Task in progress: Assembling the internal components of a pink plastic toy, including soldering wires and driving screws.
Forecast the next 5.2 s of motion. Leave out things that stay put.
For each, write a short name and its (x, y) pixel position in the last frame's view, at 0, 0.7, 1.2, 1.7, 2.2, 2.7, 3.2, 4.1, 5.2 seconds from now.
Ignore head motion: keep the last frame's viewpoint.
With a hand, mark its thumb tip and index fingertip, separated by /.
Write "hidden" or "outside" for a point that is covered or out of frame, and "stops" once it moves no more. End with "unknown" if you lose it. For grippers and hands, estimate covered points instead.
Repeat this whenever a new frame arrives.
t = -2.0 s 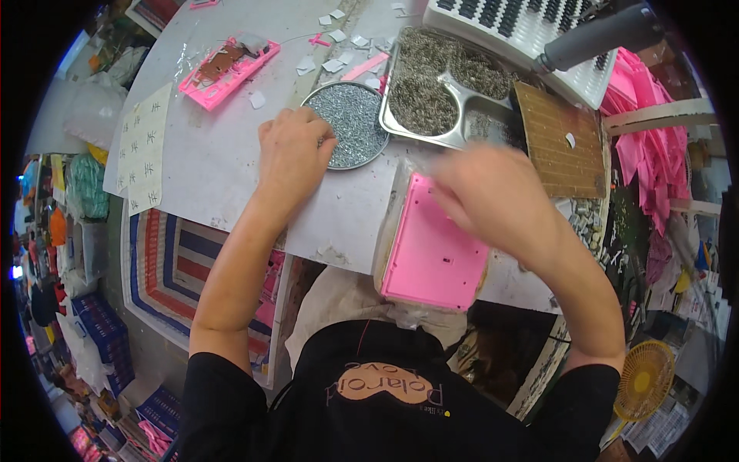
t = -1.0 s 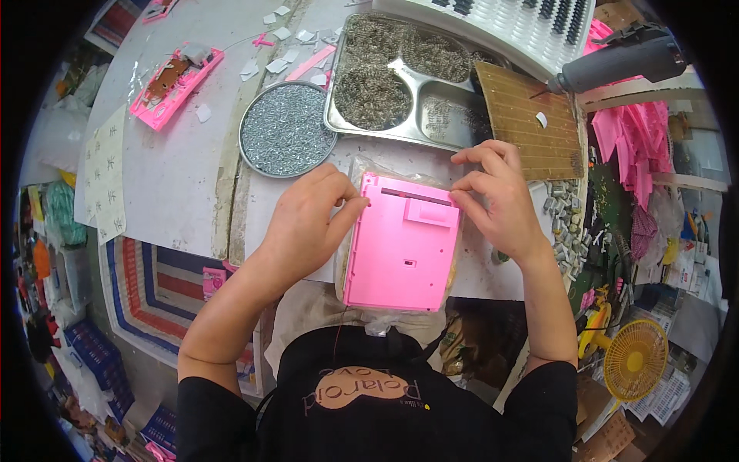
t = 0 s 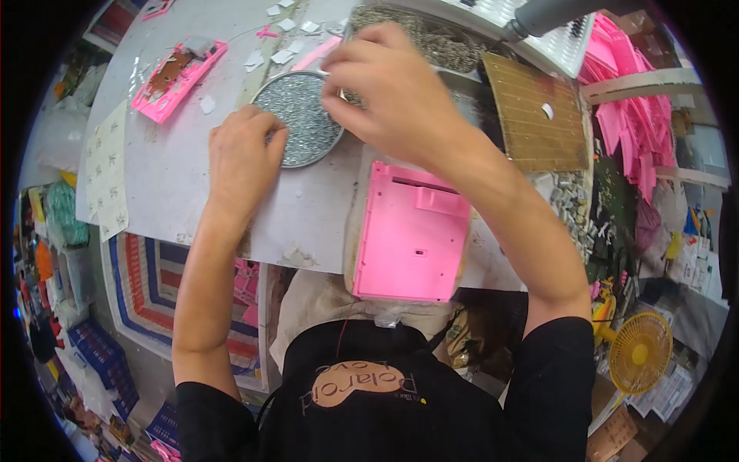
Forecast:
grey electric screwdriver: (554, 10) (554, 10) (564, 33) (576, 66) (587, 115) (599, 313) (586, 277) (559, 359) (557, 361)
left hand: (283, 131)/(277, 129) (426, 276)/(437, 272) (408, 296)/(440, 273) (281, 125)/(274, 107) (351, 209)/(349, 199) (413, 285)/(412, 270) (299, 127)/(292, 114) (281, 120)/(273, 119) (403, 266)/(391, 257)
right hand: (330, 98)/(333, 92) (455, 244)/(456, 236) (476, 241)/(481, 230) (572, 101)/(597, 66) (606, 147)/(563, 20) (571, 359)/(564, 295) (562, 312)/(547, 246) (495, 363)/(509, 335) (503, 374)/(512, 354)

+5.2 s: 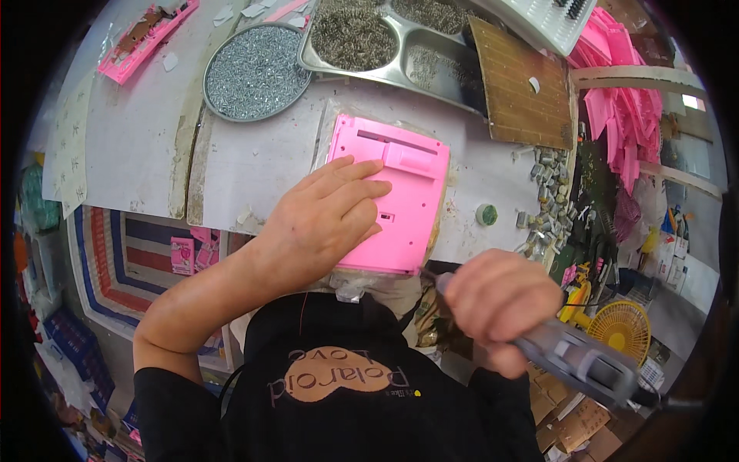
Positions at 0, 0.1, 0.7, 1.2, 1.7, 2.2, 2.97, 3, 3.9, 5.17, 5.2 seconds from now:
grey electric screwdriver: (552, 344) (546, 329) (557, 260) (578, 156) (623, 210) (552, 183) (477, 65) (484, 67) (492, 277) (453, 379) (448, 381)
left hand: (370, 230)/(356, 218) (373, 227)/(359, 215) (370, 234)/(356, 225) (370, 236)/(357, 225) (373, 237)/(362, 223) (356, 240)/(338, 227) (360, 236)/(340, 237) (359, 236)/(340, 236) (335, 224)/(327, 213) (328, 251)/(326, 236) (327, 253)/(326, 237)
right hand: (488, 358)/(498, 334) (477, 346)/(490, 321) (467, 284)/(486, 250) (504, 151)/(514, 151) (618, 310)/(604, 237) (487, 339)/(461, 249) (356, 64)/(387, 74) (364, 64)/(396, 76) (411, 355)/(400, 243) (396, 405)/(396, 321) (392, 401)/(392, 319)

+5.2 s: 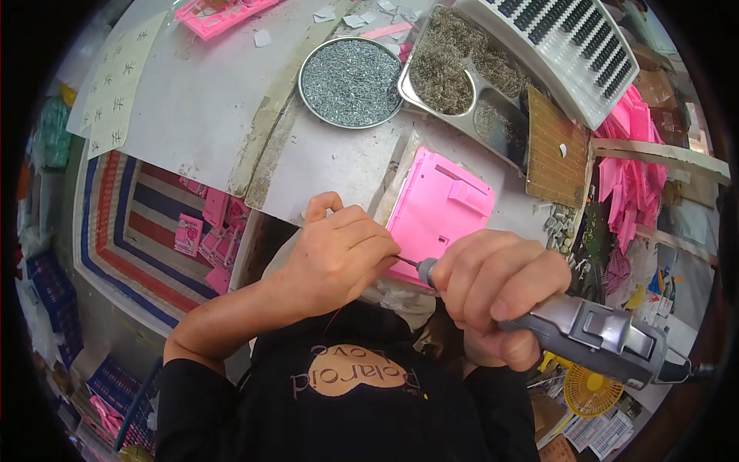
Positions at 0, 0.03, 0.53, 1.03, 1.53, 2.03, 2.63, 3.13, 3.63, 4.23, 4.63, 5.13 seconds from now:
closed pink plastic toy case: (439, 218) (439, 218) (439, 218) (439, 218) (439, 218) (387, 182) hidden hidden hidden hidden hidden hidden
grey electric screwdriver: (560, 323) (557, 325) (469, 373) (600, 301) (607, 322) (626, 344) (631, 280) (653, 151) stops
open pink toy case with circuit board: (225, 12) (225, 12) (225, 12) (225, 12) (225, 12) (225, 12) (225, 12) outside (447, 221) (433, 227) stops
bunch of small white plastic pegs: hidden hidden hidden hidden hidden hidden hidden hidden (430, 172) (401, 200) (412, 208) (235, 121)
left hand: (385, 262)/(393, 249) (384, 264)/(392, 250) (384, 267)/(409, 241) (425, 257)/(457, 238) (425, 256)/(454, 239) (345, 174)/(336, 147) (140, 185)/(137, 183) (217, 30)/(224, 31) (394, 307)/(399, 280) (387, 252)/(392, 242) (396, 214)/(406, 201) (232, 130)/(226, 118)
right hand: (500, 365)/(503, 309) (496, 364)/(499, 308) (387, 345)/(407, 326) (580, 290)/(576, 267) (561, 312)/(554, 288) (619, 345)/(621, 318) (624, 275)/(614, 249) (535, 282)/(548, 246) (499, 241)/(485, 197) (473, 209)/(487, 189) (481, 230)/(487, 216) (464, 232)/(470, 226)

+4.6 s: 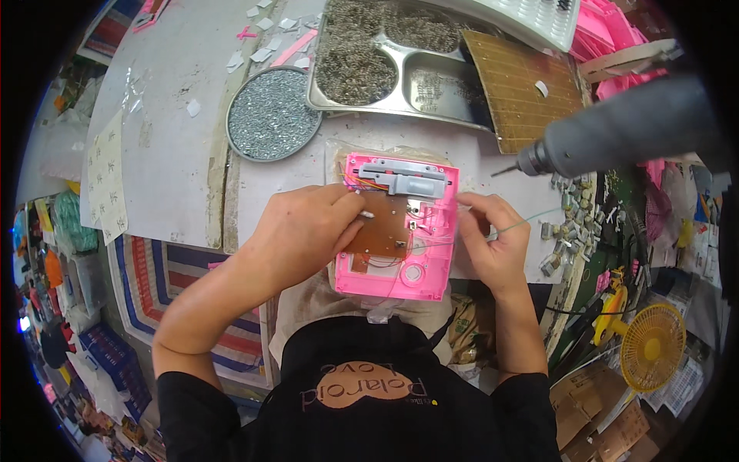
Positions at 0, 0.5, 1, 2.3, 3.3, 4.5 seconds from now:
bunch of small white plastic pegs: (365, 214) (195, 187) (185, 206) stops
left hand: (353, 223)/(357, 208) (197, 195)/(190, 185) (394, 257)/(395, 242) (378, 237)/(384, 224) (388, 284)/(385, 275) (346, 291)/(340, 288)
right hand: (457, 212)/(459, 196) (438, 221)/(441, 213) (440, 217)/(445, 213) (448, 227)/(441, 210) (424, 230)/(421, 220) (438, 294)/(437, 288)

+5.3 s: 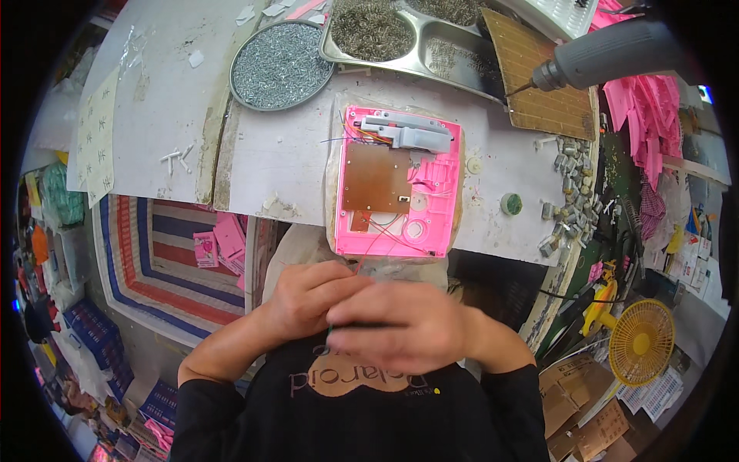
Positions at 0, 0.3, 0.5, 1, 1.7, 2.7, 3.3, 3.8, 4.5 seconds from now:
light grey plastic latch piece: hidden hidden hidden hidden hidden hidden (557, 204) (550, 199) (534, 186)
left hand: (356, 290)/(370, 275) (311, 257)/(313, 251) (341, 286)/(335, 282) (343, 269)/(343, 251) (335, 269)/(337, 258) (335, 260)/(336, 245) (308, 263)/(318, 244) (421, 61)/(417, 57) (466, 106)/(460, 97)
right hand: (362, 342)/(338, 327) (362, 275)/(347, 241) (353, 271)/(342, 243) (355, 268)/(353, 247) outside (420, 245)/(420, 229) (550, 200)/(552, 190) (540, 157)/(542, 147) (520, 202)/(536, 175)

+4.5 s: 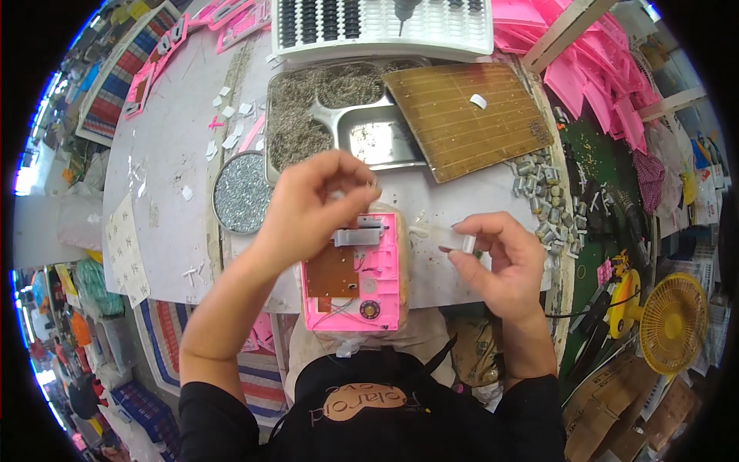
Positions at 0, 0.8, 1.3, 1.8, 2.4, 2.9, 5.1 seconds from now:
light grey plastic latch piece: (455, 240) (401, 338) (433, 304) (370, 287) (385, 284) stops
small silver motor: hidden hidden hidden hidden hidden (453, 260) (491, 253)
left hand: (372, 194)/(368, 186) (364, 335)/(361, 320) (377, 283)/(373, 281) (356, 290)/(351, 280) (352, 305)/(367, 289) (409, 289)/(400, 271) (468, 181)/(459, 174)
right hand: (451, 257)/(458, 227) (410, 352)/(417, 332) (435, 318)/(441, 298) (400, 300)/(385, 287) (444, 275)/(441, 261) (453, 274)/(455, 251) (490, 270)/(490, 244)

